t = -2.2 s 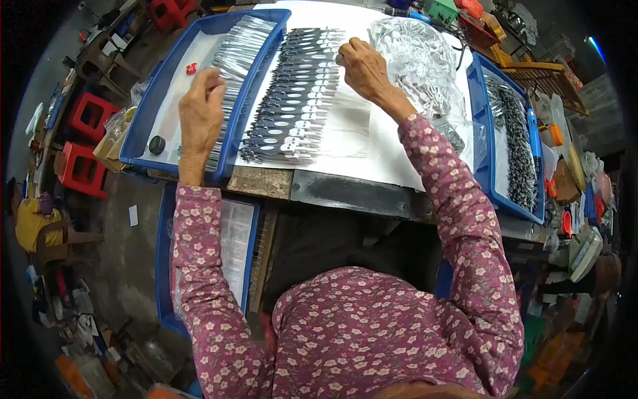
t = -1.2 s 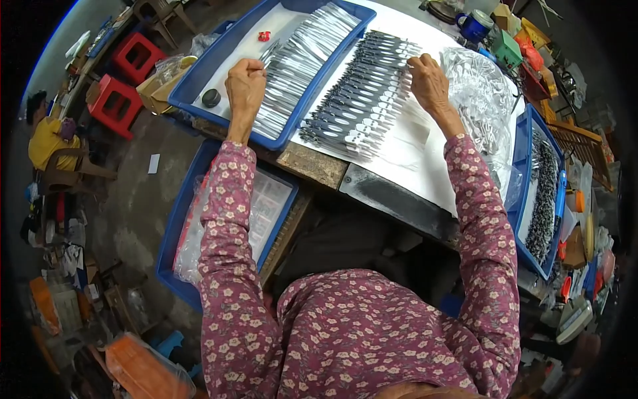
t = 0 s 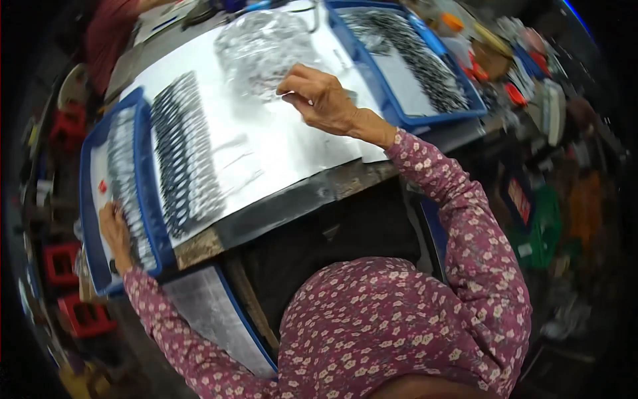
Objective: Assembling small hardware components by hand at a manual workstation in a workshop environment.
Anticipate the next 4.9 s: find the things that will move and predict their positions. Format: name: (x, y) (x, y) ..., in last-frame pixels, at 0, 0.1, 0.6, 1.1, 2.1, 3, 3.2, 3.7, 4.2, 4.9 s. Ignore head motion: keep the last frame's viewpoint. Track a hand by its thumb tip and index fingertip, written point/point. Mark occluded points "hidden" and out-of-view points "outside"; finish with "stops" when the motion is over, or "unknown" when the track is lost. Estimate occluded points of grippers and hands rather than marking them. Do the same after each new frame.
pointed metal compass leg: (106, 219) (109, 214) (125, 192) (117, 177) (258, 189) (267, 219) (276, 224) (289, 225) (305, 211) (395, 192)
metal compass leg with lead holder: hidden hidden hidden hidden (400, 12) (283, 209) (285, 216) (292, 223) (309, 212) (406, 190)
left hand: (117, 211)/(116, 208) (115, 208)/(114, 208) (110, 208)/(111, 210) (94, 206)/(96, 205) (206, 196)/(211, 189) (257, 198)/(265, 193) (262, 199)/(268, 197) (273, 199)/(277, 199) (291, 182)/(292, 184) (395, 167)/(391, 165)
right hand: (290, 95)/(287, 91) (327, 84)/(323, 80) (407, 52)/(401, 49) (378, 41)/(369, 29) (408, 13)/outside (275, 207)/(271, 189) (276, 213)/(268, 187) (281, 212)/(278, 189) (296, 199)/(289, 177) (417, 162)/(409, 161)

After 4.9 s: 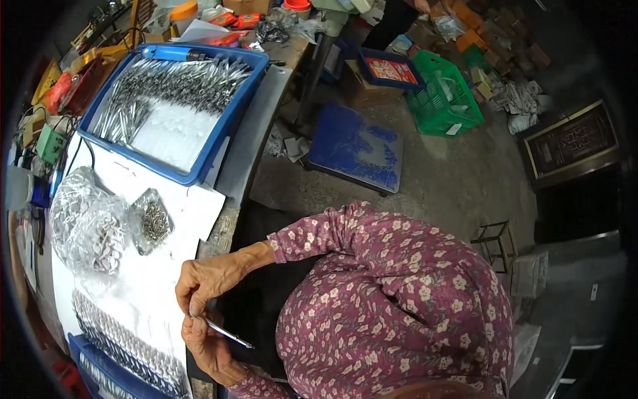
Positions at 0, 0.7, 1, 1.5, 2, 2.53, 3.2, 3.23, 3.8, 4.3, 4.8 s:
pointed metal compass leg: (221, 331) hidden hidden hidden hidden hidden (175, 373) (175, 373) (180, 390) outside outside
metal compass leg with lead holder: (221, 330) hidden hidden hidden hidden hidden (176, 370) (175, 371) (181, 388) outside outside
left hand: (197, 319)/(197, 310) (196, 305)/(199, 303) (200, 309)/(204, 310) (205, 315)/(207, 313) (210, 319)/(209, 317) (193, 336)/(190, 333) (177, 376)/(174, 374) (178, 377)/(174, 375) (183, 392)/(178, 390) outside outside
right hand: (196, 316)/(193, 316) (196, 306)/(196, 301) (200, 309)/(200, 304) (206, 314)/(205, 308) (209, 325)/(210, 312) (191, 330)/(187, 324) (88, 248)/(90, 244) (85, 248)/(88, 244) (95, 309)/(95, 302) (97, 294)/(93, 290) (98, 296)/(94, 293)

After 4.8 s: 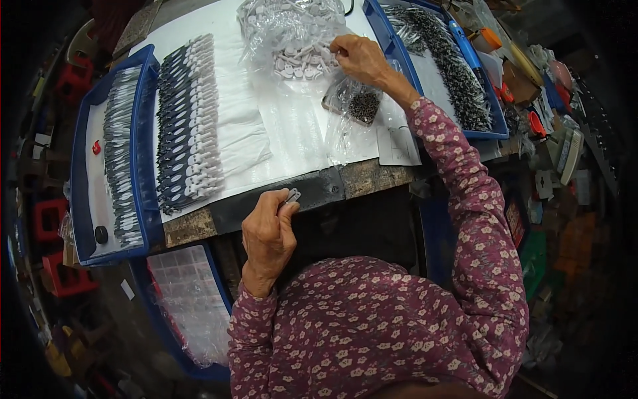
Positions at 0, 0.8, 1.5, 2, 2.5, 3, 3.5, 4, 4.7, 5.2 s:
pointed metal compass leg: (290, 198) (298, 211) (301, 206) (297, 197) (302, 196) (302, 214) (310, 228) hidden hidden hidden
metal compass leg with lead holder: (294, 198) (301, 212) (304, 207) (300, 198) (305, 197) (304, 216) (312, 230) hidden hidden hidden
white plastic compass head: hidden hidden hidden (320, 151) (318, 185) (314, 208) (322, 225) (330, 243) (336, 249) (326, 233)
left hand: (290, 203)/(287, 195) (298, 216)/(293, 209) (299, 212)/(297, 206) (296, 203)/(292, 198) (301, 201)/(296, 198) (306, 215)/(302, 213) (315, 230)/(312, 223) (324, 247)/(322, 242) (330, 255)/(329, 250) (322, 237)/(319, 234)
right hand: (342, 53)/(336, 48) (338, 81)/(335, 76) (343, 83)/(324, 67) (328, 149)/(320, 142) (325, 179)/(317, 176) (324, 201)/(314, 199) (327, 231)/(323, 220) (333, 248)/(331, 239) (340, 252)/(336, 246) (331, 235)/(328, 228)

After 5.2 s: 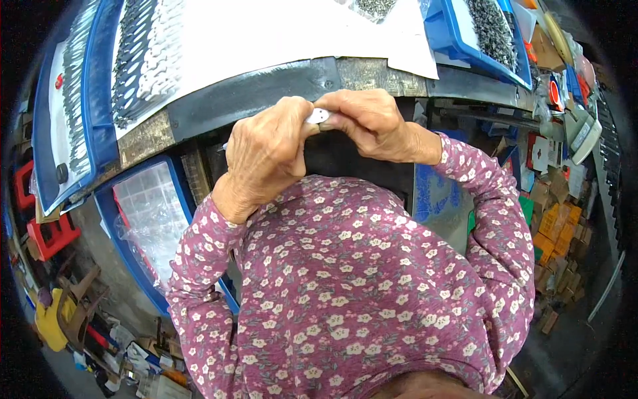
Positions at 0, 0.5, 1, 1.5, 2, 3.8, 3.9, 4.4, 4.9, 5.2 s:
pointed metal compass leg: hidden hidden hidden (321, 42) (306, 38) hidden hidden hidden (325, 28) (336, 26)
metal compass leg with lead holder: hidden hidden hidden (322, 43) (308, 40) hidden hidden hidden (327, 29) (338, 28)
white plastic compass head: (318, 117) (316, 103) (328, 80) (342, 36) (332, 28) (332, 3) (332, 5) (340, 7) (346, 8) (360, 11)
left hand: (311, 124)/(306, 116) (309, 108)/(304, 103) (313, 87)/(315, 78) (329, 46)/(326, 35) (323, 37)/(318, 30) (328, 15)/(319, 9) (331, 15)/(322, 11) (341, 12)/(336, 11) outside/(341, 13) (357, 0)/(351, 17)
right hand: (326, 122)/(322, 108) (326, 109)/(318, 93) (337, 87)/(329, 70) outside outside outside outside outside outside/(347, 0) outside/(360, 1)

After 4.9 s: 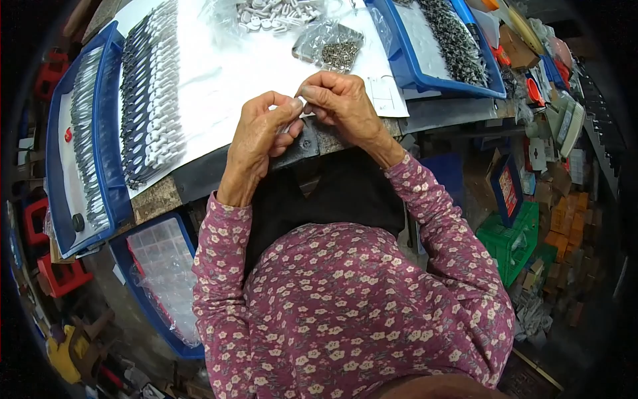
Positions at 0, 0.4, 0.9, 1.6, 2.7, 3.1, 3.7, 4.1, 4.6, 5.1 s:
white plastic compass head: (300, 104) (311, 105) (316, 107) (308, 116) (305, 117) (311, 117) (302, 112) (301, 113) (292, 109) (288, 117)
left hand: (298, 99)/(297, 109) (306, 99)/(304, 112) (312, 102)/(311, 114) (302, 111)/(299, 122) (300, 111)/(300, 124) (307, 112)/(305, 126) (300, 115)/(300, 117) (302, 116)/(302, 117) (291, 114)/(293, 114) (285, 121)/(284, 121)
right hand: (308, 89)/(301, 93) (316, 89)/(310, 94) (321, 94)/(315, 98) (315, 99)/(311, 104) (306, 103)/(301, 109) (315, 101)/(309, 109) (336, 54)/(338, 52) (337, 55)/(338, 57) (317, 85)/(317, 86) (299, 111)/(302, 108)

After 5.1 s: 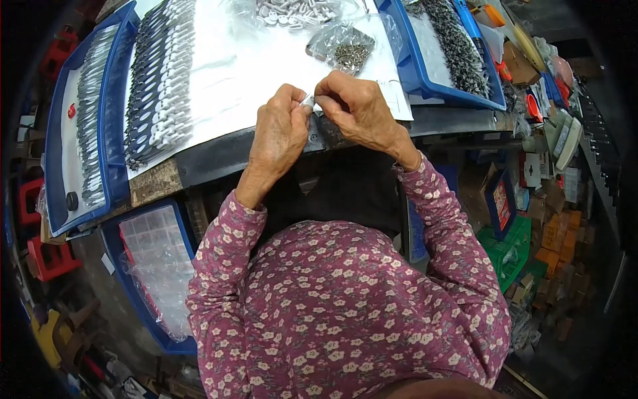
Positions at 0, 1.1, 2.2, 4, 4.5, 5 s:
pointed metal compass leg: hidden hidden hidden (99, 70) (95, 73) (89, 97)
metal compass leg with lead holder: hidden hidden hidden (100, 72) (96, 74) (91, 99)
white plastic compass head: (309, 103) (308, 102) (316, 101) (125, 49) (110, 55) (103, 78)
left hand: (305, 106)/(303, 107) (309, 107)/(309, 109) (311, 92)/(312, 103) (170, 160)/(147, 132) (177, 164)/(159, 138) (146, 206)/(132, 189)
right hand: (322, 97)/(324, 95) (329, 86)/(325, 93) (317, 82)/(317, 88) (138, 41)/(137, 31) (113, 49)/(112, 41) (109, 59)/(108, 57)

